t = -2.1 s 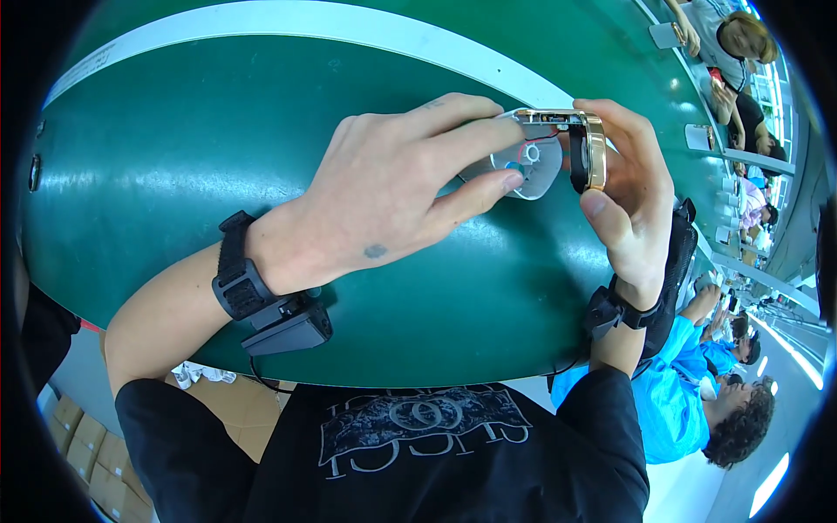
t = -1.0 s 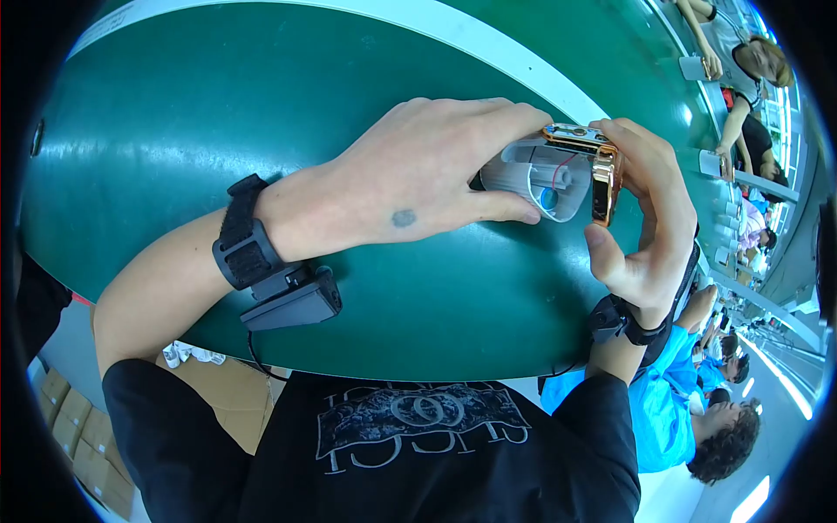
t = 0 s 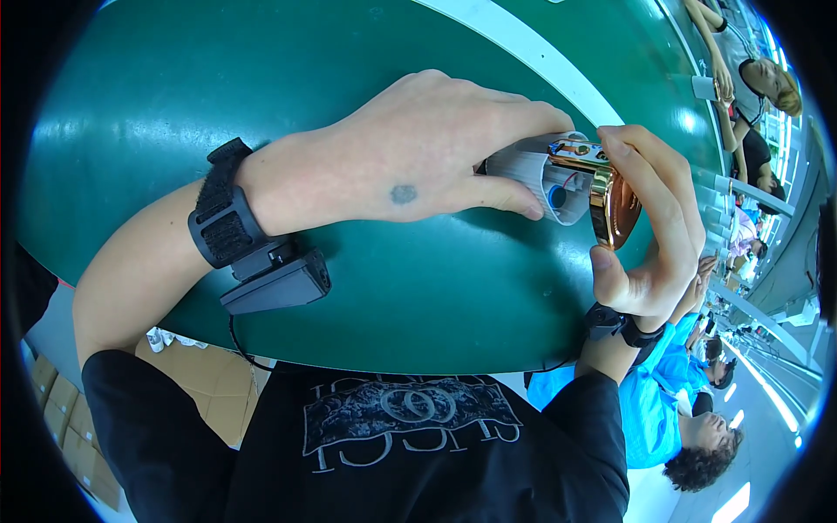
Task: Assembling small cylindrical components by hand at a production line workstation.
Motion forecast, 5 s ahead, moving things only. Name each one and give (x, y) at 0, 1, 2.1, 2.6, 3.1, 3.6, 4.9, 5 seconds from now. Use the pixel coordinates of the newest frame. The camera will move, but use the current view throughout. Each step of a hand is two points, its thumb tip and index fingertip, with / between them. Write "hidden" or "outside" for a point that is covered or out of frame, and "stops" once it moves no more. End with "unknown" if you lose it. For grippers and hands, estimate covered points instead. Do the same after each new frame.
white ribbed cylindrical device with gold lid: (562, 180) (571, 181) (566, 113) (548, 109) outside outside outside outside
white ribbed cylindrical device with gold lid: hidden (618, 30) (618, 30) (618, 30) (618, 30) (638, 60) (571, 83) (570, 91)
left hand: (524, 204)/(569, 130) (526, 206)/(568, 128) (546, 175)/(547, 70) (506, 179)/(532, 54) (450, 7)/outside outside (537, 153)/(545, 87) (532, 180)/(556, 88)
right hand: (584, 261)/(608, 144) (590, 254)/(611, 136) (599, 138)/(570, 51) (628, 100)/(537, 54) (655, 69)/(675, 60) (633, 77)/(648, 72) (551, 145)/(611, 78) (577, 153)/(625, 90)

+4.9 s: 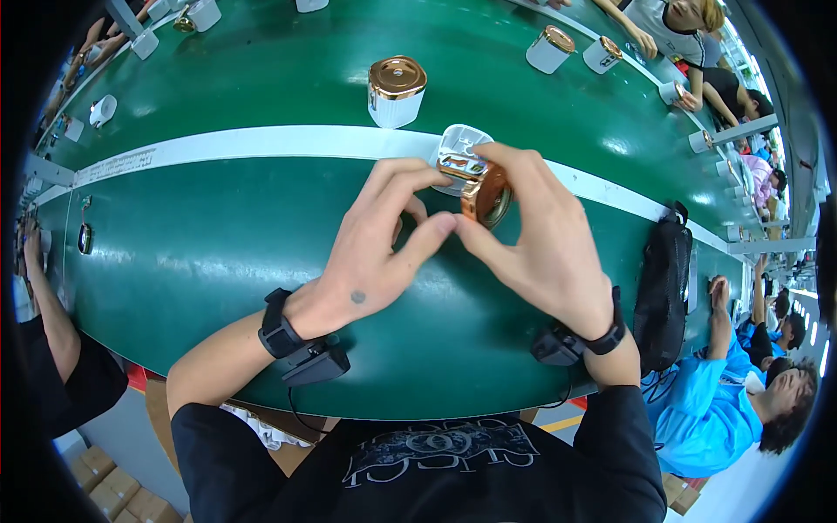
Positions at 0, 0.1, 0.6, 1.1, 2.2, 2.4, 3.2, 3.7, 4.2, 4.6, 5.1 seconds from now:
white ribbed cylindrical device with gold lid: (468, 167) (465, 177) (459, 233) (453, 238) (460, 254) (460, 256) (454, 215) (424, 175) (464, 108) (489, 93) (489, 93)
white ribbed cylindrical device with gold lid: hidden hidden hidden hidden hidden hidden hidden outside outside outside (379, 114)
left hand: (455, 231)/(447, 183) (461, 250)/(447, 183) (466, 266)/(454, 188) (456, 246)/(466, 215) (470, 290)/(476, 219) (472, 289)/(476, 226) (462, 271)/(442, 182) (413, 237)/(410, 137) (403, 30)/outside outside (351, 143)/(345, 116)
right hand: (462, 221)/(478, 154) (474, 220)/(491, 156) (483, 221)/(478, 190) (480, 234)/(478, 177) (486, 288)/(493, 208) (478, 295)/(488, 213) (469, 208)/(453, 173) (424, 198)/(434, 130) (460, 156)/(477, 122) (438, 150)/(453, 124) (465, 123)/(454, 110)

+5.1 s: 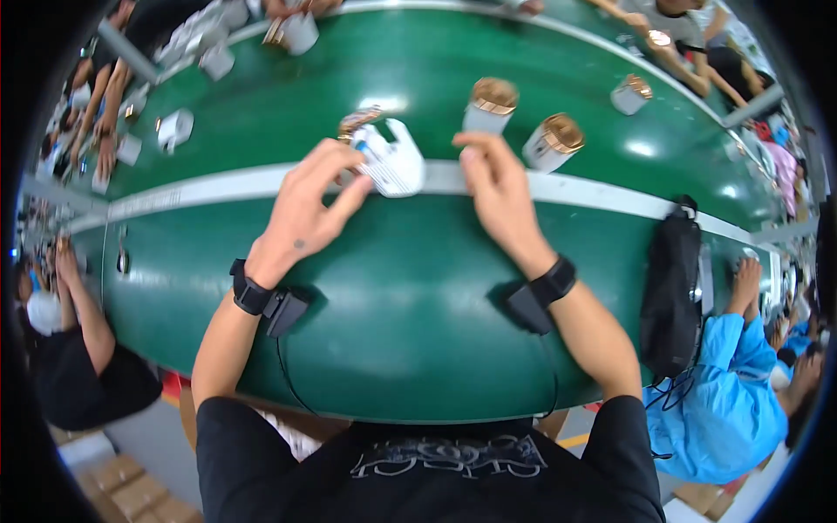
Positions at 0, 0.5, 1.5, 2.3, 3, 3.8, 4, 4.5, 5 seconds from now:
white ribbed cylindrical device with gold lid: (388, 156) (396, 269) (394, 263) (391, 274) (386, 276) (382, 265) (375, 260) (355, 251) (354, 233)
left hand: (367, 185)/(359, 163) (392, 298)/(369, 262) (396, 309)/(372, 254) (400, 307)/(388, 250) (398, 304)/(388, 251) (395, 295)/(387, 245) (375, 280)/(390, 237) (371, 281)/(344, 218) (364, 260)/(334, 212)
right hand: (465, 156)/(455, 143) (437, 288)/(409, 237) (397, 214)/(401, 208) (380, 291)/(384, 233) (368, 306)/(374, 235) (373, 318)/(364, 229) (360, 316)/(350, 218) (327, 267)/(352, 210) (328, 226)/(341, 199)

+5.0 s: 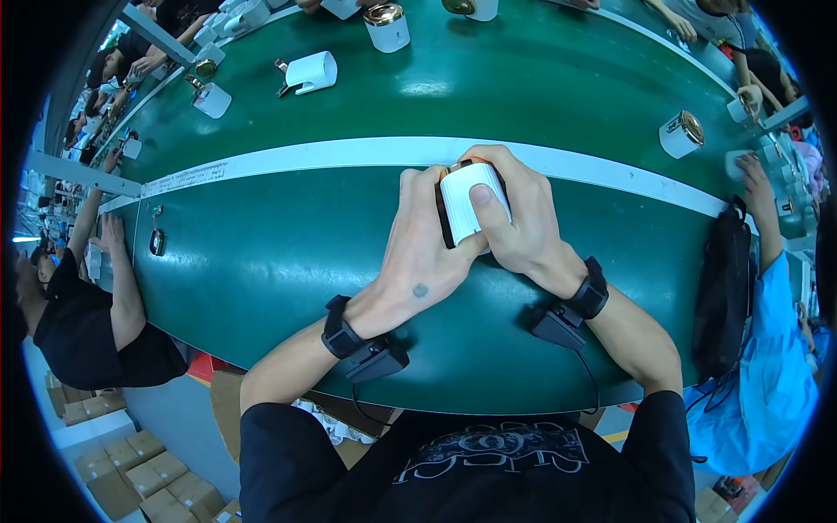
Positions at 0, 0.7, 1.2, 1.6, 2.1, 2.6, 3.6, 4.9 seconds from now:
white ribbed cylindrical device with gold lid: (472, 201) (560, 80) (571, 97) stops
white ribbed cylindrical device with gold lid: (310, 72) (306, 61) (353, 85) (432, 167) (400, 214) (365, 237) (356, 233) (389, 233)
left hand: (477, 234)/(446, 171) (341, 57)/(292, 49) (359, 100)/(337, 79) (428, 222)/(412, 173) (439, 247)/(413, 181) (439, 265)/(426, 199) (413, 228)/(424, 196) (415, 274)/(424, 199)
right hand: (462, 192)/(466, 158) (555, 96)/(576, 70) (484, 141)/(481, 121) (434, 187)/(439, 141) (456, 188)/(438, 147) (407, 206)/(400, 152) (411, 275)/(390, 154) (438, 291)/(413, 223)

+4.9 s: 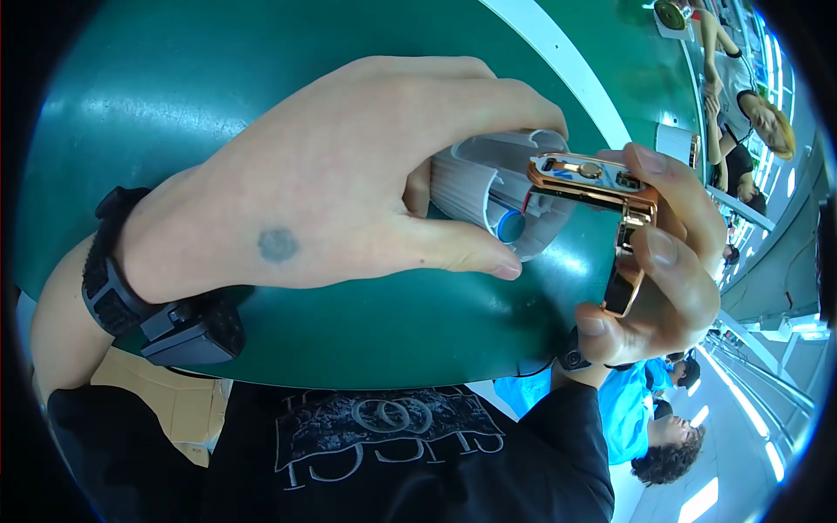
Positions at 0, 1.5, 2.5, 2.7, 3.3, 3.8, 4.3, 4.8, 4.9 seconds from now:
white ribbed cylindrical device with gold lid: (530, 203) (554, 200) (544, 203) (544, 203) (562, 144) (543, 140) (536, 134) (520, 112) (523, 102)
left hand: (454, 250)/(543, 139) (486, 227)/(561, 135) (482, 228)/(558, 139) (482, 233)/(554, 133) (520, 219)/(572, 30) (482, 213)/(560, 28) (470, 212)/(564, 12) (461, 189)/outside (468, 175)/outside
right hand: (553, 337)/(615, 233) (549, 317)/(583, 249) (540, 306)/(574, 262) (530, 301)/(572, 234) (624, 165)/(653, 75) (577, 134)/(636, 102) (565, 154)/(596, 112) (516, 156)/(561, 118) (516, 152)/(560, 116)

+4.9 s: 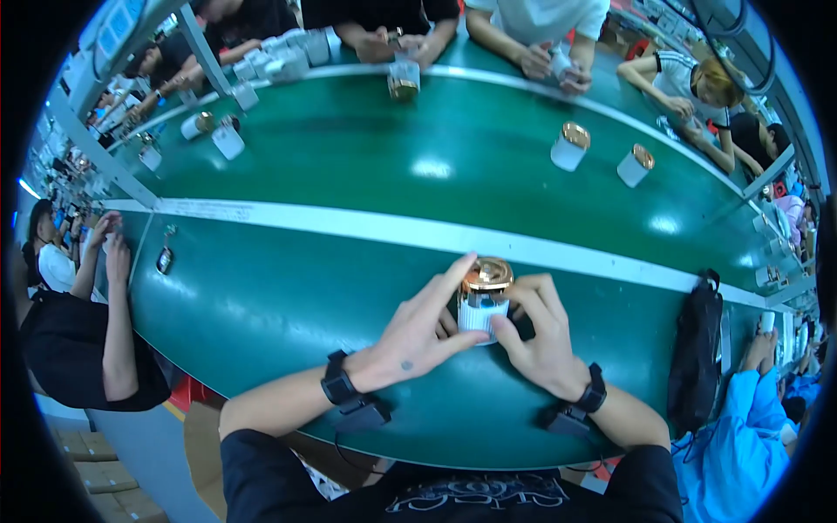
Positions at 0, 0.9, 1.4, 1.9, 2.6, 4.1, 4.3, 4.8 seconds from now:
white ribbed cylindrical device with gold lid: (484, 301) (480, 295) (480, 292) (480, 287) (486, 280) (481, 283) stops
left hand: (479, 340)/(469, 253) (470, 338)/(467, 252) (468, 330)/(462, 243) (475, 324)/(461, 231) (486, 316)/(474, 227) (484, 314)/(468, 216) (485, 314)/(472, 217) (483, 320)/(478, 220)
right hand: (495, 321)/(502, 297) (491, 303)/(488, 295) (492, 300)/(491, 283) (490, 286)/(486, 277) (493, 263)/(486, 246) (488, 295)/(483, 280) (488, 296)/(485, 280) (489, 305)/(476, 289)

